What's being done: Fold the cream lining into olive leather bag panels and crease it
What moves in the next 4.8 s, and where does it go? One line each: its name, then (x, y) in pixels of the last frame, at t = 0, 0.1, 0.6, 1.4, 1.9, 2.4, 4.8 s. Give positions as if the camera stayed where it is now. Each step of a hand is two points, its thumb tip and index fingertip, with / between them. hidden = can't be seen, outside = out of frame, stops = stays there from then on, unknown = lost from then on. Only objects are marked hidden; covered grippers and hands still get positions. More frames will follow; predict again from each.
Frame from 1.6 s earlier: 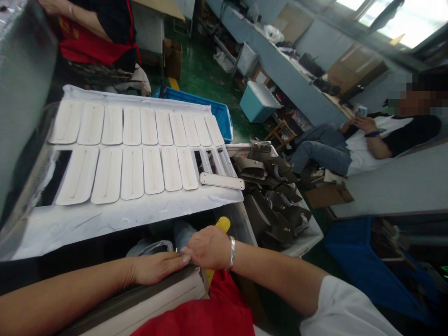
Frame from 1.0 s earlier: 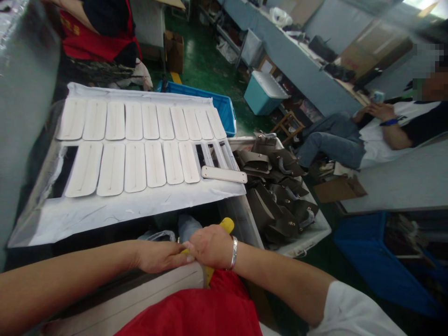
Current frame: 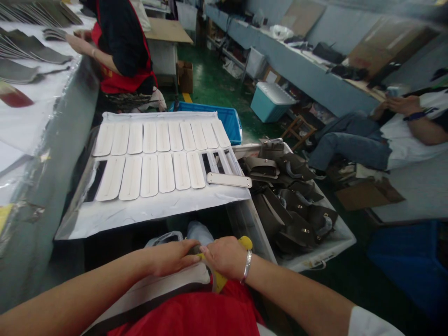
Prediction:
olive leather bag with cream panel: (152, 292) (151, 290) (152, 290) (133, 294) (121, 288) (111, 284) (134, 288)
yellow forked creasing tool: (222, 263) (221, 260) (242, 267) (224, 283) (210, 279) (196, 269) (121, 253)
left hand: (200, 257)/(202, 243) (200, 259)/(201, 244) (199, 251)/(203, 245) (193, 281)/(201, 239) (177, 285)/(198, 241) (184, 280)/(189, 234) (31, 301)/(91, 266)
right hand: (200, 248)/(210, 254) (200, 248)/(211, 253) (232, 244)/(231, 265) (216, 291)/(213, 276) (199, 282)/(201, 274) (191, 268)/(195, 257) (102, 252)/(114, 247)

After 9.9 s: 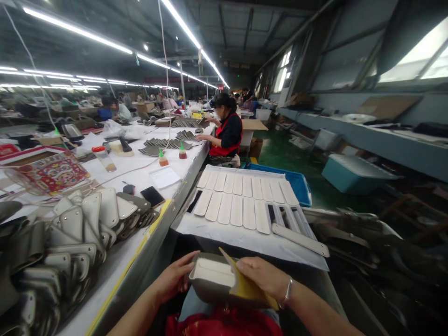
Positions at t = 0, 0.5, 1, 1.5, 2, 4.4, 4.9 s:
olive leather bag with cream panel: (225, 281) (233, 279) (230, 277) (230, 283) (233, 276) (219, 264) (233, 281)
yellow forked creasing tool: (249, 285) (222, 307) (208, 307) (173, 324) (181, 306) hidden (199, 311)
left hand: (194, 262)/(198, 253) (194, 267)/(198, 252) (194, 270)/(200, 254) (180, 254)/(199, 255) (187, 249)/(201, 252) (211, 243)/(209, 241) (190, 233)/(199, 239)
right hand: (235, 264)/(239, 280) (219, 288)/(220, 298) (209, 296)/(213, 300) (181, 309)/(183, 302) (192, 288)/(187, 293) unknown

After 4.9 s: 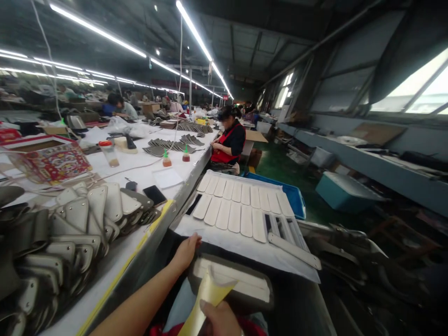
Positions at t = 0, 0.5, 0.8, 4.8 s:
olive leather bag with cream panel: (233, 283) (235, 281) (224, 282) hidden
yellow forked creasing tool: (202, 308) (216, 260) (223, 236) (131, 247)
left hand: (194, 233)/(201, 240) (207, 241)/(211, 246) (194, 263)/(200, 252) (33, 291)/(35, 283)

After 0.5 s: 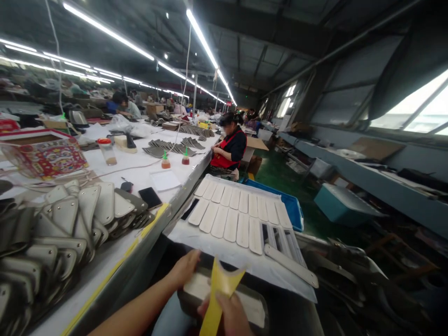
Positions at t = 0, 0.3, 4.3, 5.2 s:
olive leather bag with cream panel: (225, 299) (214, 299) hidden (217, 300)
yellow forked creasing tool: (208, 273) (217, 247) (118, 252) (113, 259)
left hand: (199, 253)/(203, 257) (184, 276)/(191, 263) outside/(1, 293) unknown

